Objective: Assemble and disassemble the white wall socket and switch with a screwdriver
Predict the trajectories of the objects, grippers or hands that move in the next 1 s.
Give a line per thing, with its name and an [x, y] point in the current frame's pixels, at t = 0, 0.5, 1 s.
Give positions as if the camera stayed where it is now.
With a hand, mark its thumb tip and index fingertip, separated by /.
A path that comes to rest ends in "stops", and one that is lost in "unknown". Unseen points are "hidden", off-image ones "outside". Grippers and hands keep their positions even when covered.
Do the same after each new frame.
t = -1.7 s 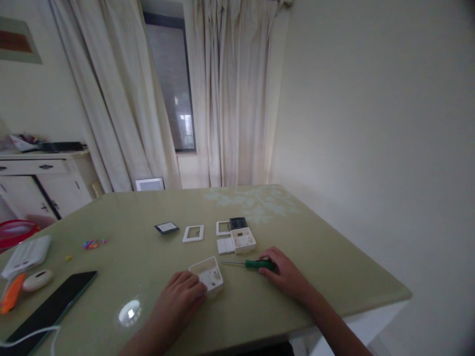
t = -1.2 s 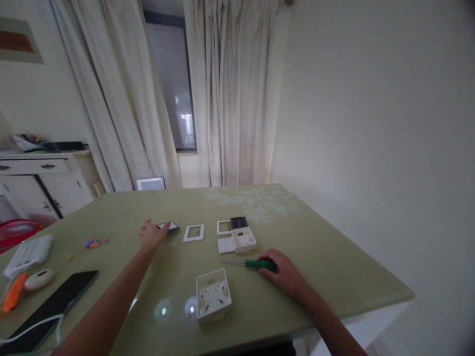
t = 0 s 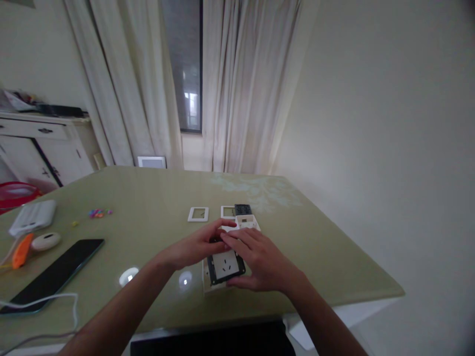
white square mounting box: [212, 278] [212, 281] [220, 283]
white socket panel with dark border: [225, 263] [222, 265] [219, 277]
left hand: [233, 245]/[237, 226] [207, 271]/[214, 244] [201, 309]/[203, 259]
right hand: [225, 287]/[219, 234] [220, 294]/[217, 251] [220, 302]/[211, 261]

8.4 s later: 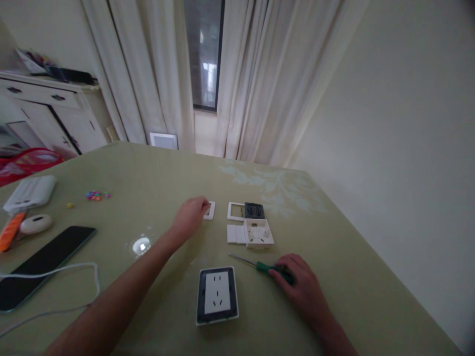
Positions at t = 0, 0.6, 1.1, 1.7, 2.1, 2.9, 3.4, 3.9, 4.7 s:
green-handled screwdriver: [266, 269] [274, 237] [257, 229] [261, 237] [265, 246] [231, 252] [242, 247] [242, 246] [235, 250]
left hand: [211, 207]/[210, 205] [205, 275]/[212, 278] [198, 288]/[207, 290] [197, 302]/[210, 300] [194, 305]/[212, 300] [204, 326]/[214, 275] [205, 329]/[215, 280] [202, 325]/[213, 271] [207, 326]/[218, 268]
right hand: [271, 268]/[276, 267] [272, 234]/[283, 223] [256, 218]/[263, 201] [264, 225]/[271, 204] [261, 238]/[269, 214] [221, 248]/[228, 235] [236, 235]/[245, 225] [236, 234]/[246, 224] [226, 245]/[235, 232]

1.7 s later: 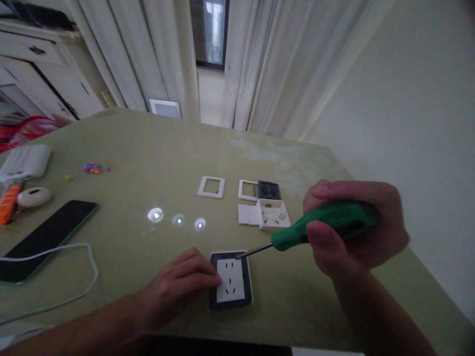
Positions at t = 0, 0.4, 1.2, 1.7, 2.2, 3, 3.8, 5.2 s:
green-handled screwdriver: [295, 234] [306, 252] [249, 244] [265, 241] [265, 240] [254, 243] [244, 248] [226, 255]
left hand: [208, 284]/[222, 284] [206, 288]/[224, 284] [216, 304]/[226, 258] [217, 307]/[227, 263] [214, 305]/[224, 256] [219, 306]/[230, 252] [220, 303]/[234, 253] [229, 299]/[242, 254]
right hand: [308, 223]/[319, 192] [306, 245]/[327, 211] [238, 243]/[248, 228] [260, 229]/[273, 217] [260, 228]/[275, 216] [245, 240]/[257, 225] [233, 248]/[241, 234] [227, 278]/[204, 243]

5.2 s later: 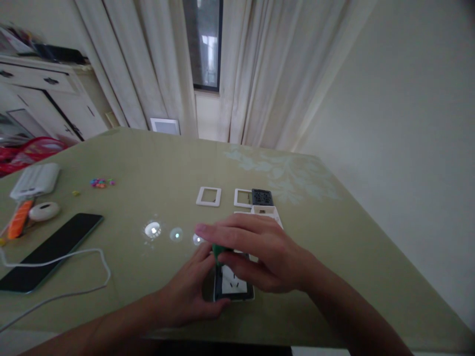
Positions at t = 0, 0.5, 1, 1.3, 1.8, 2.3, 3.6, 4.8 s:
green-handled screwdriver: [220, 250] [229, 256] [233, 264] [237, 254] [232, 253] [232, 250] [230, 254] [287, 227]
right hand: [220, 264]/[200, 236] [222, 263]/[215, 237] [219, 272]/[206, 245] [221, 264]/[215, 240] [233, 267]/[206, 242] [227, 267]/[207, 233] [226, 267]/[205, 236] [307, 213]/[304, 207]

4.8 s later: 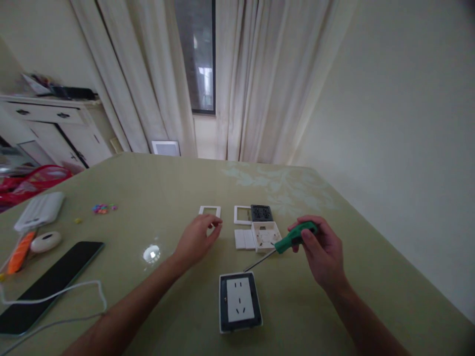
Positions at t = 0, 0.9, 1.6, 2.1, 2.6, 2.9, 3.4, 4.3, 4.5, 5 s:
white square mounting box: [240, 305] [240, 305] [240, 305] [240, 305] [240, 305] [240, 305] [240, 305] [235, 263] stops
white socket panel with dark border: [240, 300] [240, 300] [240, 300] [240, 300] [240, 300] [240, 300] [240, 300] [236, 261] stops
green-handled screwdriver: [286, 242] [290, 246] [296, 240] [295, 240] [292, 240] [291, 238] [296, 234] [259, 229] [255, 232] [254, 230]
white square cover frame: [209, 213] [222, 216] [216, 215] stops
left hand: [219, 228]/[220, 227] [223, 215]/[219, 208] [244, 288]/[252, 297] [246, 292]/[248, 298] [260, 301]/[253, 303] [261, 300]/[257, 300] [257, 298]/[255, 294] [243, 283]/[239, 242] [243, 280]/[241, 243] [244, 278]/[241, 242]
right hand: [303, 227]/[300, 221] [306, 230]/[301, 226] [312, 223]/[307, 222] [312, 223]/[306, 222] [308, 223]/[304, 222] [307, 224]/[304, 221] [316, 219]/[313, 216] [253, 221]/[247, 208] [246, 223]/[241, 211] [245, 218]/[241, 208]

